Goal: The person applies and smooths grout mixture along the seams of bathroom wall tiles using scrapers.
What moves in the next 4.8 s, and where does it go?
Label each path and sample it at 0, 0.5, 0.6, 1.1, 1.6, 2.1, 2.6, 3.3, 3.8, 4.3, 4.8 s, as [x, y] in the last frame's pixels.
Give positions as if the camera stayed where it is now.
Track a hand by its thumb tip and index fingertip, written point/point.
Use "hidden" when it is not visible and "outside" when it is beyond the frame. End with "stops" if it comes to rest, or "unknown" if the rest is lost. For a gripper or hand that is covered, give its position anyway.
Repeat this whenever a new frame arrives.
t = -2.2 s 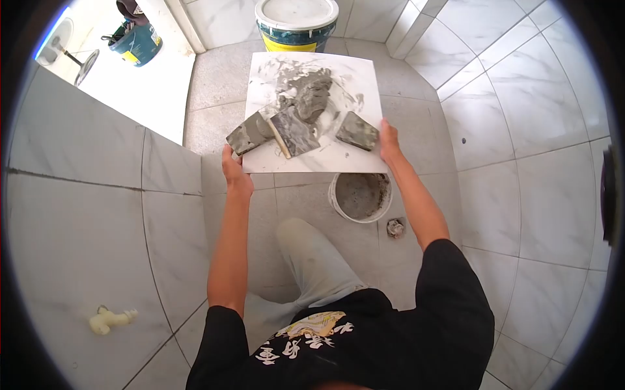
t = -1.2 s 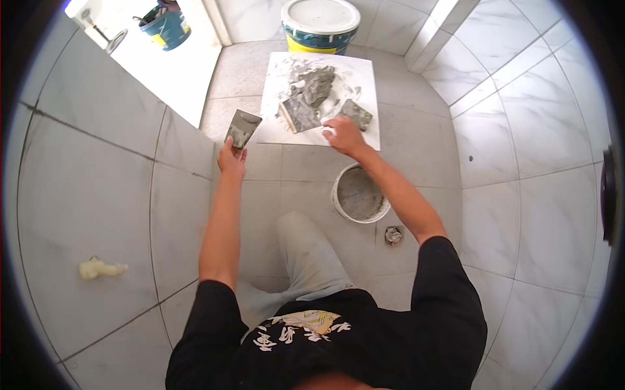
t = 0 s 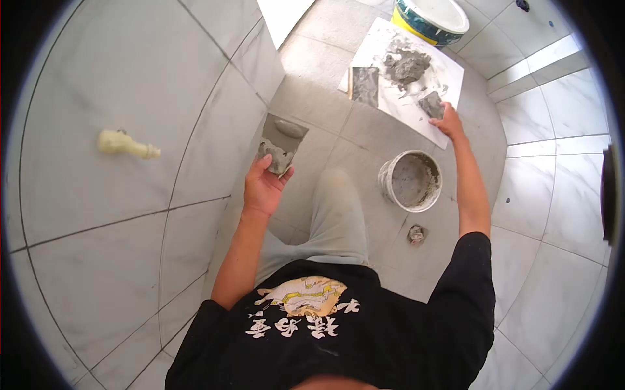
grout-covered gray scraper: [280, 145] [320, 165] [323, 167] [328, 157] [398, 129] [354, 115] [316, 143] [364, 189] [337, 247] [315, 241] [323, 241]
dark gray rectangular scraper: [432, 105] [438, 80] [437, 74] [433, 93] [439, 137] [442, 77] [434, 67] [425, 211] [445, 212] [381, 295] [390, 256]
left hand: [268, 157]/[272, 148] [306, 167]/[313, 164] [308, 167]/[315, 164] [315, 157]/[320, 154] [386, 119]/[397, 121] [333, 111]/[344, 105] [293, 143]/[302, 136] [346, 191]/[355, 181] [301, 258]/[317, 235] [291, 247]/[301, 225] [298, 246]/[303, 222]
right hand: [429, 120]/[440, 103] [440, 90]/[440, 74] [439, 83]/[437, 68] [431, 99]/[429, 93] [444, 165]/[438, 128] [440, 82]/[439, 72] [444, 76]/[429, 64] [445, 225]/[417, 182] [472, 203]/[434, 169] [439, 280]/[390, 231] [428, 242]/[392, 199]

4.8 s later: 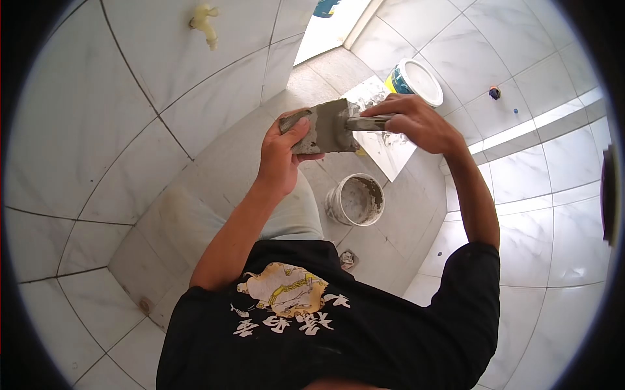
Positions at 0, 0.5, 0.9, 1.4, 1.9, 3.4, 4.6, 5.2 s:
grout-covered gray scraper: [317, 129] [259, 156] [229, 173] [229, 186] [228, 192] [283, 155] [238, 153] [229, 162]
dark gray rectangular scraper: [370, 123] [431, 129] [406, 111] [399, 124] [386, 129] [382, 129] [296, 131] [286, 142]
left hand: [304, 119]/[308, 114] [238, 150]/[250, 141] [214, 167]/[221, 160] [213, 183]/[222, 174] [210, 190]/[219, 181] [265, 150]/[275, 147] [218, 156]/[230, 149] [206, 162]/[219, 156]
right hand: [392, 125]/[369, 115] [429, 123]/[428, 131] [405, 109]/[407, 110] [399, 118]/[403, 121] [387, 122]/[392, 126] [383, 124]/[390, 129] [320, 153]/[287, 127] [318, 129]/[283, 131]

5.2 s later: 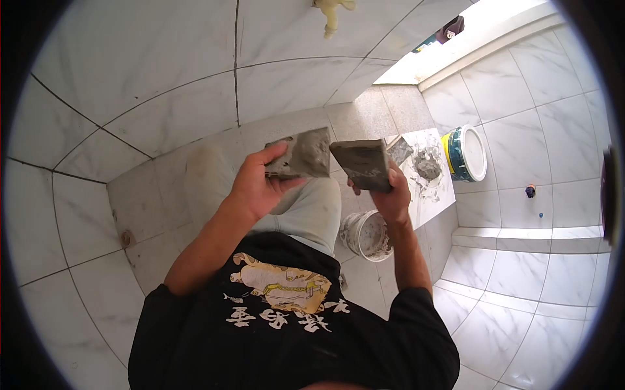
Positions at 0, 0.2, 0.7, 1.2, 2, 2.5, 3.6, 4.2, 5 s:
grout-covered gray scraper: [300, 154] [293, 141] [296, 151] [297, 134] [308, 124] [278, 91] [290, 143] [300, 154] [298, 173]
dark gray rectangular scraper: [363, 164] [377, 162] [355, 162] [369, 129] [388, 135] [334, 184] [357, 172] [350, 162] [374, 180]
left hand: [278, 143]/[292, 144] [270, 132]/[286, 131] [279, 135]/[289, 133] [268, 131]/[287, 127] [279, 107]/[299, 110] [248, 95]/[268, 82] [279, 150]/[291, 142] [289, 146]/[301, 140] [281, 156]/[292, 161]
right hand: [399, 168]/[365, 152] [409, 164]/[373, 154] [381, 167]/[359, 156] [369, 163]/[378, 131] [401, 173]/[391, 134] [377, 181]/[323, 168] [390, 166]/[347, 158] [358, 200]/[352, 154] [395, 188]/[368, 166]

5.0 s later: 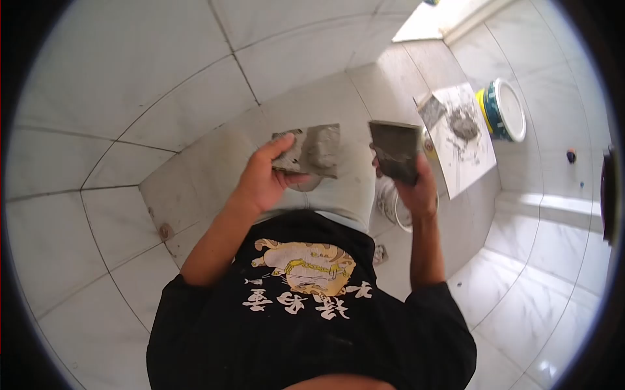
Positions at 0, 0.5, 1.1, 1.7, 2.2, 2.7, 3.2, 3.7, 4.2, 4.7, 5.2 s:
grout-covered gray scraper: [309, 151] [300, 108] [278, 129] [273, 135] [278, 131] [281, 126] [294, 108] [308, 81] [278, 127] stops
dark gray rectangular scraper: [395, 150] [378, 109] [353, 58] [356, 70] [381, 51] [359, 62] [405, 37] [350, 84] [361, 42] [365, 35] [365, 48]
left hand: [286, 136]/[301, 139] [281, 95]/[297, 95] [268, 116]/[279, 117] [264, 119]/[274, 120] [269, 117]/[281, 118] [273, 114]/[285, 119] [283, 98]/[289, 101] [301, 66]/[308, 72] [268, 115]/[280, 117] stops
right hand: [420, 160]/[388, 135] [377, 123]/[373, 104] [351, 56]/[354, 60] [367, 66]/[359, 66] [389, 47]/[378, 49] [368, 59]/[359, 62] [420, 34]/[396, 31] [354, 105]/[342, 78] [364, 35]/[361, 42] [367, 25]/[362, 37] [376, 43]/[365, 43]

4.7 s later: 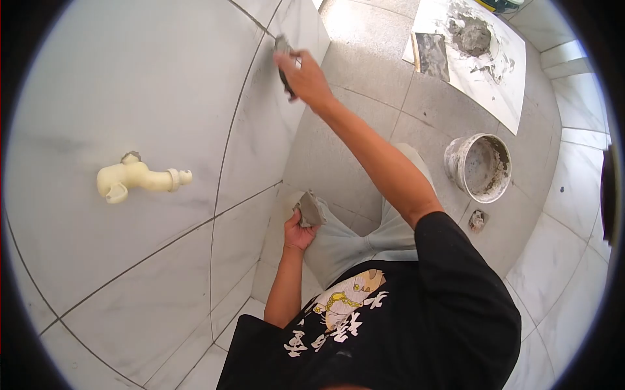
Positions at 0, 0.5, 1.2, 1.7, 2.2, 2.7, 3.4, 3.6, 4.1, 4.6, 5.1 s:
dark gray rectangular scraper: [285, 66] [304, 65] [318, 73] [312, 83] [319, 78] [321, 76] [319, 50] [293, 71] [319, 79] [286, 25] [309, 70]
right hand: [271, 60]/[286, 65] [306, 47]/[297, 59] [312, 72]/[317, 68] [308, 82]/[314, 78] [321, 69]/[317, 76] [326, 65]/[318, 74] [320, 42]/[317, 52] [286, 79]/[297, 68] [320, 66]/[315, 74] [297, 6]/[286, 23] [312, 58]/[307, 72]

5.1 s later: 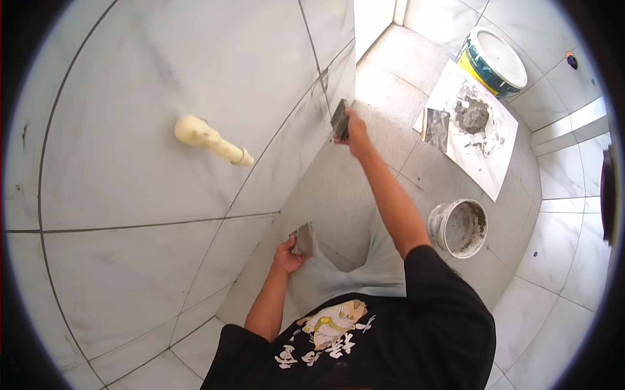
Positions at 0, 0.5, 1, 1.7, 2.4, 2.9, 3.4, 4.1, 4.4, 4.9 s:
grout-covered gray scraper: [303, 240] [302, 241] [304, 239] [300, 244] [305, 259] stops
dark gray rectangular scraper: [340, 119] [333, 103] [335, 109] [378, 70] [329, 78] [307, 43] [317, 45] outside outside outside
left hand: [291, 236]/[302, 232] [289, 238]/[303, 231] [290, 236]/[303, 230] [286, 244]/[297, 235] [290, 261]/[300, 251] [290, 260]/[301, 250] [289, 261]/[300, 250] [291, 258]/[302, 248] stops
right hand: [346, 110]/[337, 120] [334, 97]/[330, 101] [344, 98]/[333, 103] [398, 61]/[367, 61] [334, 60]/[324, 67] [288, 38]/[315, 47] [315, 69]/[317, 34] outside unknown

